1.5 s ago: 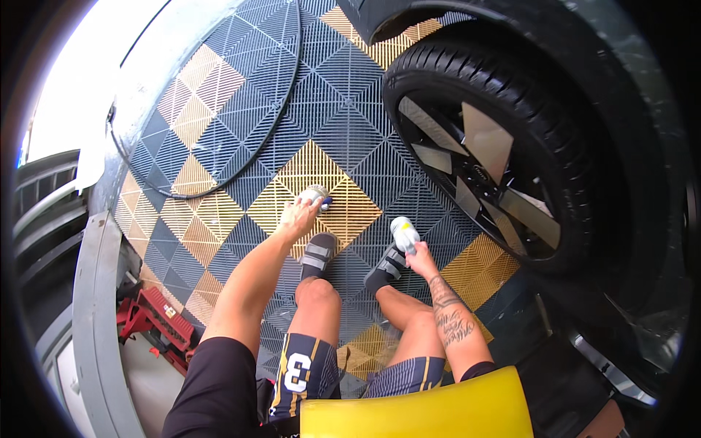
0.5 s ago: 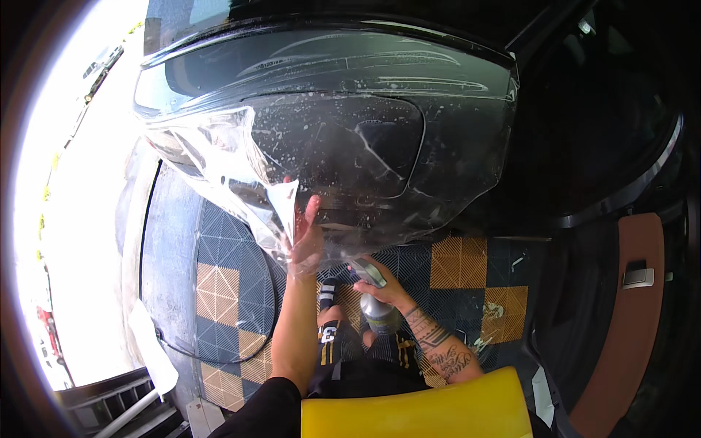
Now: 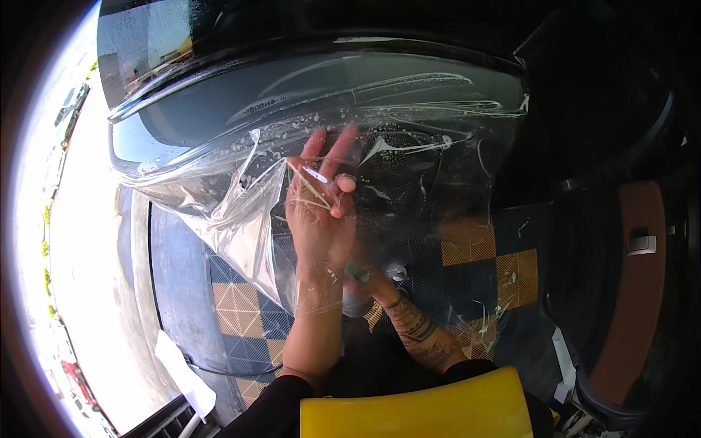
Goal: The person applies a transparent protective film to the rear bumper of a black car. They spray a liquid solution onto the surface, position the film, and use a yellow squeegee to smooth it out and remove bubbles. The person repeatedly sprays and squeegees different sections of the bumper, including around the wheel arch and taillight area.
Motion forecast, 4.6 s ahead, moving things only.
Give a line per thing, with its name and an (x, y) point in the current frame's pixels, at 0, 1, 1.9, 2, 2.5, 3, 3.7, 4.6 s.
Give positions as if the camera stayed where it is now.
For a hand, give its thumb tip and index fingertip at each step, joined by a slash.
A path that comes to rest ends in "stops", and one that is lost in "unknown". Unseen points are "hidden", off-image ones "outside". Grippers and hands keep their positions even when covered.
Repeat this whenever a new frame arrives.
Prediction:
yellow squeegee: (416, 411) (416, 411) (416, 411) (416, 411) (416, 411) (448, 397) (406, 56) (241, 91)
grey spray bottle with blue trigger: (356, 290) (403, 214) (387, 284) (377, 301) (388, 332) hidden hidden hidden
transparent protective film: (323, 175) (328, 171) (341, 171) (348, 173) (347, 171) (324, 163) (316, 166) (336, 162)
left hand: (278, 171)/(318, 134) (329, 134)/(346, 119) (352, 145)/(350, 112) (365, 135)/(366, 106) (362, 130)/(371, 124) (358, 131)/(366, 134) (379, 144)/(389, 151) (384, 159)/(396, 163)
right hand: (331, 272)/(326, 234) (381, 220)/(383, 198) (377, 287)/(386, 251) (362, 306)/(370, 278) (377, 343)/(381, 328) (526, 418)/(547, 407) (451, 72)/(425, 52) (261, 113)/(277, 91)

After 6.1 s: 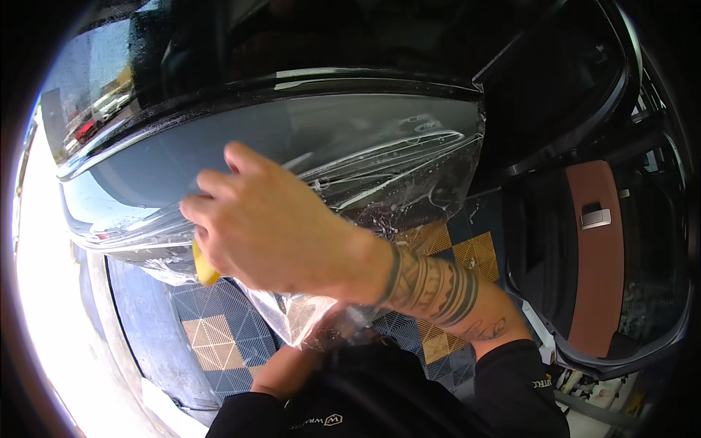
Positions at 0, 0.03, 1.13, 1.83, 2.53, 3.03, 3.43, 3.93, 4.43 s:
yellow squeegee: (204, 263) (203, 256) (477, 236) (416, 288) (422, 277) (410, 253) (411, 239) (433, 103) (353, 373)
transparent protective film: (312, 197) (319, 193) (293, 197) (293, 205) (301, 194) (284, 188) (267, 191) (275, 183) (342, 250)
left hand: (357, 265)/(366, 251) (355, 272)/(364, 260) (331, 303)/(312, 266) (363, 314)/(366, 315) (344, 286)/(343, 285) (336, 251)/(338, 250) (337, 250)/(337, 247) (370, 255)/(368, 250) (365, 376)/(362, 371)
right hand: (205, 246)/(225, 239) (201, 240)/(222, 233) (480, 236)/(484, 206) (431, 275)/(413, 273) (420, 262)/(421, 262) (409, 228)/(412, 228) (417, 223)/(422, 217) (476, 156)/(469, 129) (392, 346)/(381, 324)

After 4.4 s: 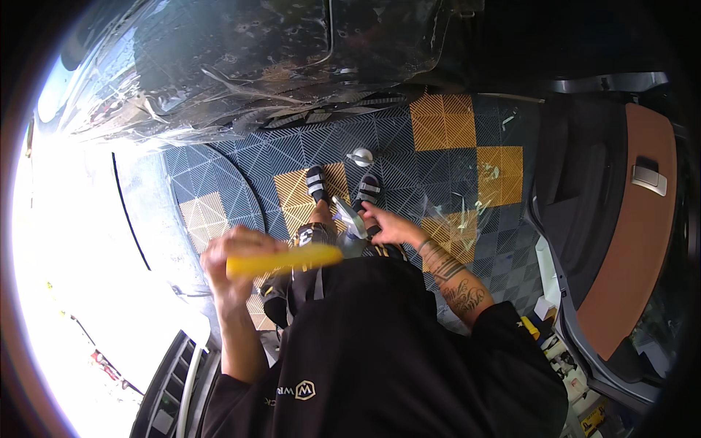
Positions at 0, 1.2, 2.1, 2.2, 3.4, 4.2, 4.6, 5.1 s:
yellow squeegee: (285, 261) (547, 262) stops
grey spray bottle with blue trigger: (350, 228) (495, 126) (516, 121) (529, 116) (539, 150) (426, 114) (425, 121) (423, 133)
transparent protective film: (252, 60) (280, 31) (258, 11) (258, 21) (312, 27) (307, 21) (273, 5) (278, 32)
left hand: (266, 265)/(268, 257) (379, 100)/(381, 98) (362, 116)/(373, 103) (370, 135)/(382, 125) (419, 178)/(453, 177) (342, 74)/(358, 73) (330, 111)/(350, 100) (376, 190)/(378, 166)
right hand: (368, 238)/(360, 206) (478, 109)/(446, 90) (488, 81)/(458, 76) (506, 79)/(476, 69) (484, 120)/(452, 106) (428, 125)/(426, 120) (399, 111)/(405, 76) (495, 77)/(446, 39)

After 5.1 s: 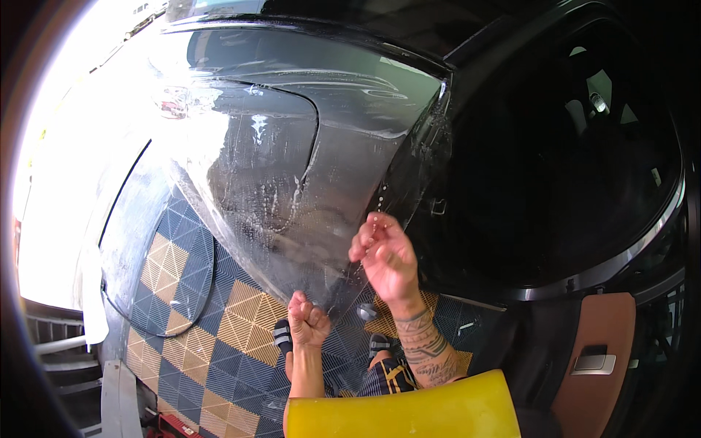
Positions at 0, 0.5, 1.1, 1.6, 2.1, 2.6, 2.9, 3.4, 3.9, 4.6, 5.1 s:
yellow squeegee: (403, 412) (403, 412) (403, 412) (403, 412) (403, 412) (403, 412) (403, 412) (403, 412) (403, 412) (410, 243) (271, 183)
transparent protective film: (296, 170) (302, 170) (307, 156) (311, 153) (294, 157) (298, 172) (300, 164) (309, 162) (311, 164) (313, 159) (298, 178)
left hand: (289, 313)/(302, 301) (313, 306)/(311, 294) (322, 298)/(318, 288) (323, 292)/(314, 299) (316, 302)/(318, 303) (321, 279)/(332, 278) (330, 261)/(341, 264) (349, 247)/(346, 250) (359, 252)/(359, 250) (356, 255)/(352, 253) (355, 257)/(356, 262)
right hand: (387, 249)/(370, 218) (419, 194)/(391, 136) (414, 185)/(395, 121) (348, 276)/(363, 273) (350, 296)/(365, 305) (362, 275)/(376, 283) (370, 261)/(383, 270) (377, 249)/(382, 257) (388, 320)/(394, 299) (400, 261)/(392, 236) (317, 155)/(276, 143)

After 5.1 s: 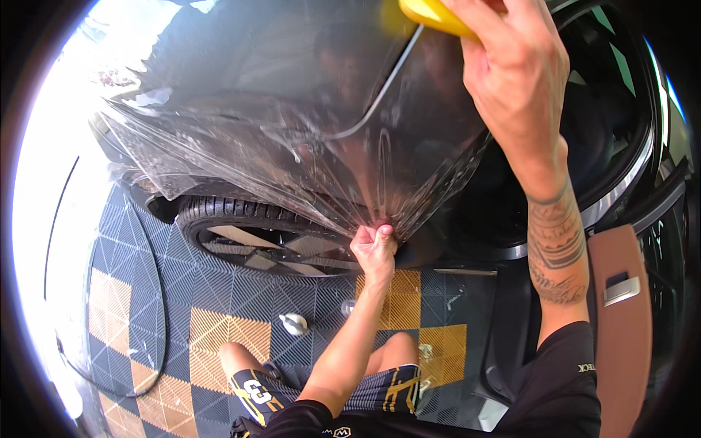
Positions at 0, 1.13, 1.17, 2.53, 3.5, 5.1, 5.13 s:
yellow squeegee: (436, 13) (366, 237) (369, 242) (438, 182) (336, 188) (172, 399) (206, 380)
transparent protective film: (312, 109) (322, 119) (325, 125) (313, 110) (230, 136) (136, 152) (144, 149)
left hand: (384, 226)/(378, 236) (391, 219)/(393, 213) (391, 220)/(393, 214) (357, 213)/(359, 181) (125, 181)/(154, 161) (118, 147)/(127, 142) (115, 146)/(125, 140)
right hand: (460, 21)/outside (378, 228)/(364, 207) (377, 232)/(366, 212) (443, 171)/(421, 145) (378, 182)/(360, 159) (261, 398)/(259, 396) (296, 382)/(295, 379)

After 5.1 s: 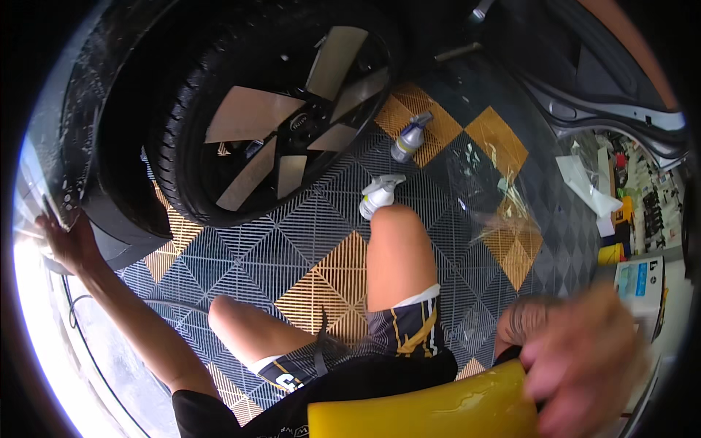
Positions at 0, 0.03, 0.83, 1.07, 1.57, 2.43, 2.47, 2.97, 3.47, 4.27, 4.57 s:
yellow squeegee: (425, 408) (432, 299) stops
grey spray bottle with blue trigger: (410, 138) (410, 138) (426, 113) (441, 95) (202, 280) (206, 271) (190, 259) (247, 281) (219, 350) stops
transparent protective film: (55, 142) (63, 130) hidden hidden hidden hidden hidden hidden hidden hidden hidden
left hand: (47, 212)/(53, 195) (45, 217)/(50, 198) (39, 259)/(45, 225) (33, 249)/(40, 234) unknown
right hand: (504, 230)/(501, 228) (489, 190)/(487, 185) (421, 110)/(420, 104) (430, 55)/(393, 13) (198, 135)/(139, 138) (182, 106)/(134, 104) (186, 98)/(139, 91) (246, 292)/(240, 266) (86, 166)/(65, 158) (85, 193)/(67, 198) (88, 176)/(76, 183)

